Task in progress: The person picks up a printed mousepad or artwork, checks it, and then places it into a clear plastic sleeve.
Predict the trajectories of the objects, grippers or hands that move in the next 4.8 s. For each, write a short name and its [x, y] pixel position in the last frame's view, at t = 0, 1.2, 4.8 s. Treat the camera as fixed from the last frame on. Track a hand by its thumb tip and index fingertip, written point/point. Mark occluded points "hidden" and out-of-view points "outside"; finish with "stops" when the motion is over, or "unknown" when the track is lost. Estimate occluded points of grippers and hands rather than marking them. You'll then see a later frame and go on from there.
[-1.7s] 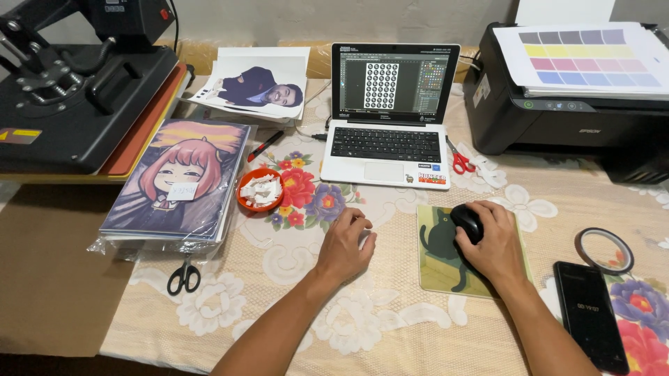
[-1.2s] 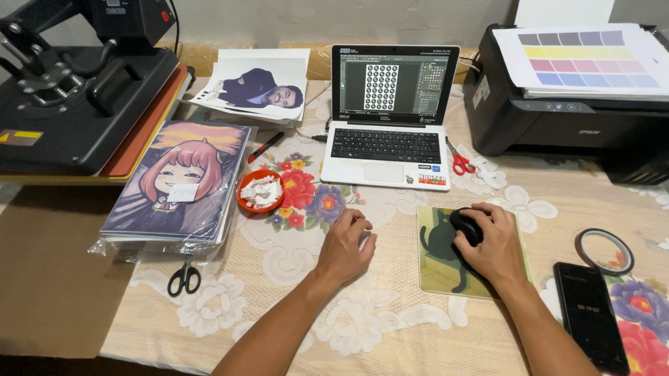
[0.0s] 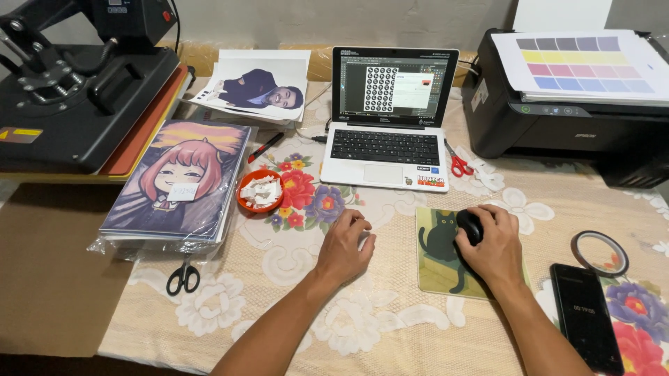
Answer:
left hand: [372, 238]/[369, 232] [373, 238]/[369, 233] [102, 256]/[88, 253]
right hand: [463, 233]/[471, 212] [464, 233]/[472, 211] [317, 340]/[311, 317]

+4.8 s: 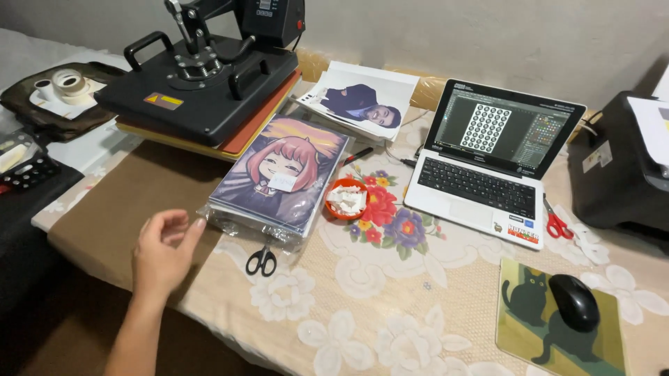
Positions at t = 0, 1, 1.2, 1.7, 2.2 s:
anime girl prints in clear plastic sleeve: [281, 174] [330, 187] [435, 249] [435, 313] [437, 317]
left hand: [204, 227]/[191, 221] [264, 230]/[263, 223] [330, 312]/[329, 300] outside/[370, 346] [297, 344]/[296, 344]
right hand: [384, 375]/[377, 347] [366, 276]/[374, 270] outside/[462, 373] outside outside

